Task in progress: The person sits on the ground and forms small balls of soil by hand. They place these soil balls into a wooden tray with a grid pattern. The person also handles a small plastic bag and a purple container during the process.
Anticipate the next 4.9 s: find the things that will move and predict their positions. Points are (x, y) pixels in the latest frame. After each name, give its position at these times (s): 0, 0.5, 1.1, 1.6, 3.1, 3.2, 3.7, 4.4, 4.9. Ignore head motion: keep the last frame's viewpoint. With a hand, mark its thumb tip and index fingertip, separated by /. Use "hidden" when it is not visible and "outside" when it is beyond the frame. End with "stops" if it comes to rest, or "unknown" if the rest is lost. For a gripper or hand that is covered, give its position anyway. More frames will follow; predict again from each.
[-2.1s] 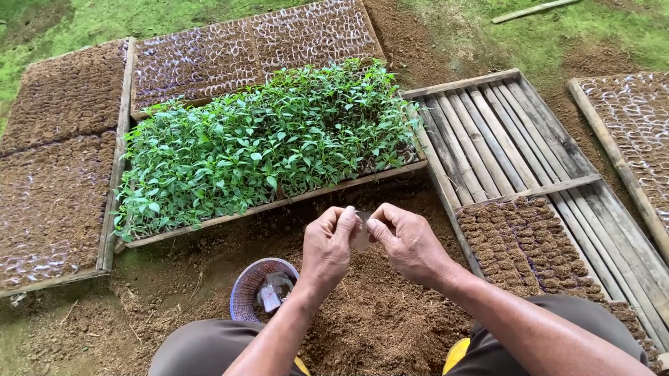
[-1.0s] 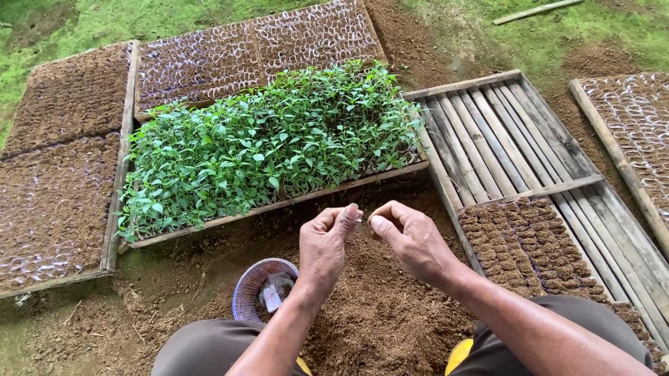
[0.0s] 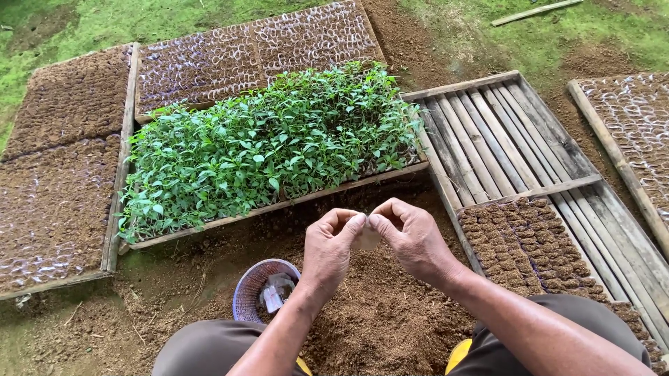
small clear plastic seedling bag: (367, 232) (367, 226) (368, 224) (368, 210) (370, 219) (370, 215) (370, 224) stops
left hand: (368, 214)/(369, 218) (360, 210)/(366, 219) (364, 215)/(359, 214) (364, 227)/(364, 221) (369, 233)/(369, 224) (368, 229)/(369, 221) (366, 227)/(368, 228) (363, 224)/(365, 224) (362, 223)/(363, 223)
right hand: (368, 217)/(366, 226) (375, 211)/(372, 229) (386, 209)/(377, 208) (374, 222)/(370, 216) (370, 226)/(372, 231) (371, 228)/(369, 228) (371, 226)/(370, 226) (376, 220)/(373, 226) (376, 221)/(375, 225)

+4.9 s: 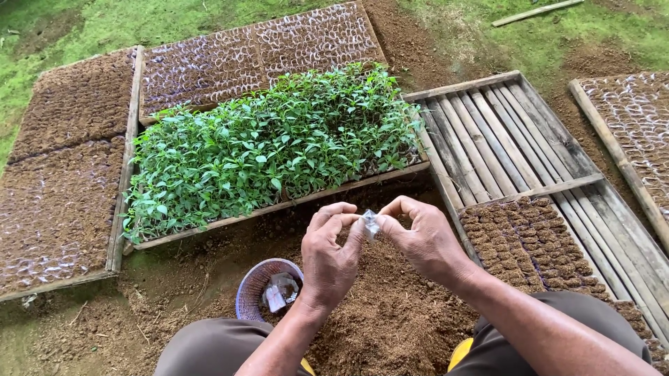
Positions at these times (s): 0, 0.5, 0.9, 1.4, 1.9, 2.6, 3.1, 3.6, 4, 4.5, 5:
left hand: (362, 220)/(364, 221) (354, 214)/(358, 212) (345, 217)/(349, 209) (373, 229)/(367, 227) (369, 227)/(366, 228) (377, 247)/(373, 247) (359, 236)/(365, 221) (383, 266)/(384, 253) (355, 231)/(358, 222) (371, 243)/(369, 226) (374, 231)/(373, 226)
right hand: (377, 219)/(375, 223) (394, 210)/(372, 218) (378, 214)/(376, 221) (375, 220)/(373, 230) (376, 222)/(378, 229) (381, 225)/(381, 235) (385, 224)/(386, 233) (383, 228)/(387, 233) (387, 216)/(388, 222) (388, 221)/(388, 224) (382, 227)/(383, 233)

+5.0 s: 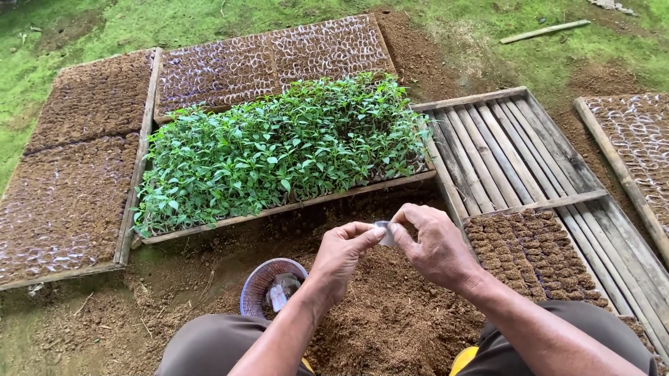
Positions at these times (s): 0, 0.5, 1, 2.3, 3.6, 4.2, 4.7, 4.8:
small clear plastic seedling bag: (385, 233) (385, 229) (382, 233) (353, 234) (355, 247) (354, 246) (367, 265) (370, 264)
left hand: (384, 231)/(383, 227) (374, 224)/(379, 215) (364, 229)/(378, 223) (344, 267)/(355, 242) (350, 268)/(361, 247) (342, 269)/(360, 246) (349, 291)/(374, 275) (349, 293)/(371, 279)
right hand: (392, 227)/(393, 233) (396, 226)/(396, 229) (395, 227)/(392, 231) (360, 336)/(358, 327) (405, 273)/(388, 273) (384, 346)/(378, 349) (386, 252)/(380, 247) (376, 252)/(367, 245)

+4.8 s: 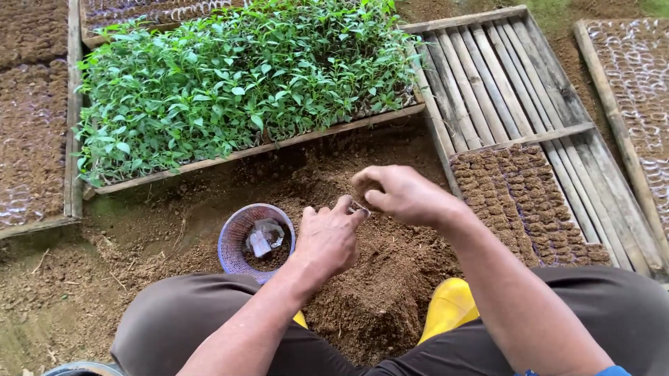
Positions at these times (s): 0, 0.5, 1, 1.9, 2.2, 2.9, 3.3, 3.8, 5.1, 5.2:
small clear plastic seedling bag: (359, 208) (340, 197) (340, 188) (354, 208) (347, 202) (347, 187) (344, 201) (351, 203) (348, 175) (347, 172)
left hand: (337, 239)/(359, 224) (328, 221)/(347, 195) (318, 213)/(348, 190) (336, 234)/(356, 220) (327, 225)/(351, 210) (329, 221)/(353, 190) (324, 223)/(351, 209) (329, 225)/(353, 211) (363, 193)/(358, 167) (363, 191)/(359, 165)
right hand: (368, 195)/(356, 188) (393, 191)/(377, 190) (347, 309)/(340, 273) (378, 182)/(349, 168) (389, 193)/(367, 188) (361, 297)/(344, 290) (384, 193)/(373, 189) (385, 197)/(351, 193) (354, 188)/(341, 169) (362, 177)/(345, 155)

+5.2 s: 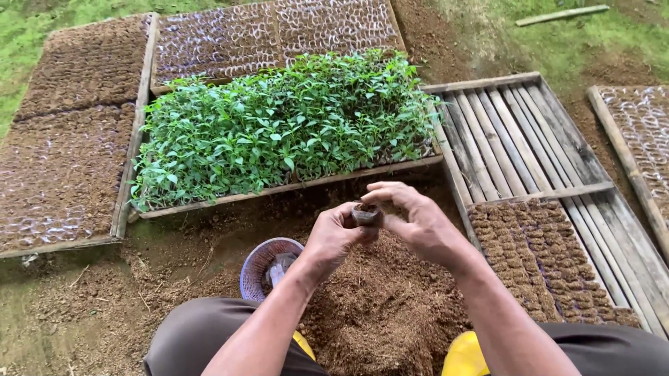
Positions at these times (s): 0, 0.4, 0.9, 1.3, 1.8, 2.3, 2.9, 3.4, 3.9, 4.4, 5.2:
small clear plastic seedling bag: (366, 215) (363, 216) (361, 215) (365, 216) (374, 220) (389, 229) (386, 223) (390, 224) (395, 233) stops
left hand: (379, 234)/(377, 210) (373, 233)/(374, 215) (378, 232)/(374, 205) (379, 232)/(378, 209) (388, 238)/(383, 207) (400, 250)/(397, 222) (393, 244)/(398, 221) (400, 243)/(400, 219) (404, 249)/(401, 228) (395, 252)/(397, 228) (398, 252)/(400, 229)
right hand: (379, 220)/(364, 200) (397, 211)/(364, 203) (394, 213)/(378, 196) (350, 357)/(343, 320) (392, 277)/(385, 275) (392, 213)/(380, 214) (446, 215)/(395, 224) (439, 220)/(398, 231) (419, 223)/(403, 227) (430, 222)/(407, 241) (425, 219)/(410, 243)

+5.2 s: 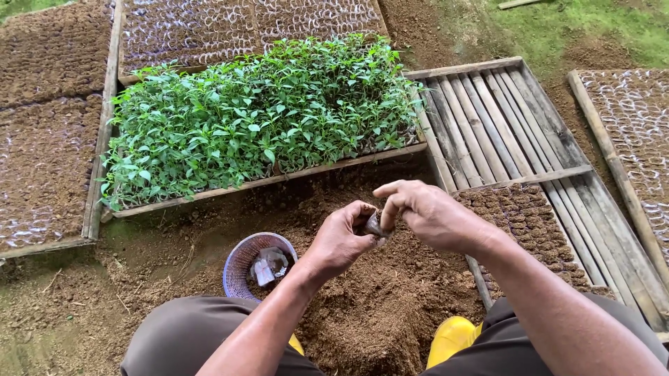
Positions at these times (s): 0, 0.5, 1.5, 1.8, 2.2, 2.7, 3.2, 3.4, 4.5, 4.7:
small clear plastic seedling bag: (377, 225) (377, 226) (381, 233) (381, 230) (376, 219) (370, 214) (364, 209) (360, 211) (379, 223) (376, 222)
left hand: (380, 244)/(381, 221) (384, 245)/(383, 219) (390, 250)/(384, 230) (392, 245)/(386, 223) (393, 233)/(389, 204) (387, 227)/(380, 199) (375, 229)/(373, 200) (371, 227)/(369, 202) (379, 243)/(387, 218) (381, 241)/(385, 214)
right hand: (406, 210)/(391, 235) (409, 211)/(392, 233) (414, 208)/(387, 233) (414, 205)/(380, 228) (425, 185)/(401, 184) (400, 229)/(382, 221) (371, 326)/(362, 321) (365, 331)/(363, 333) (424, 212)/(386, 224) (430, 208)/(386, 220)

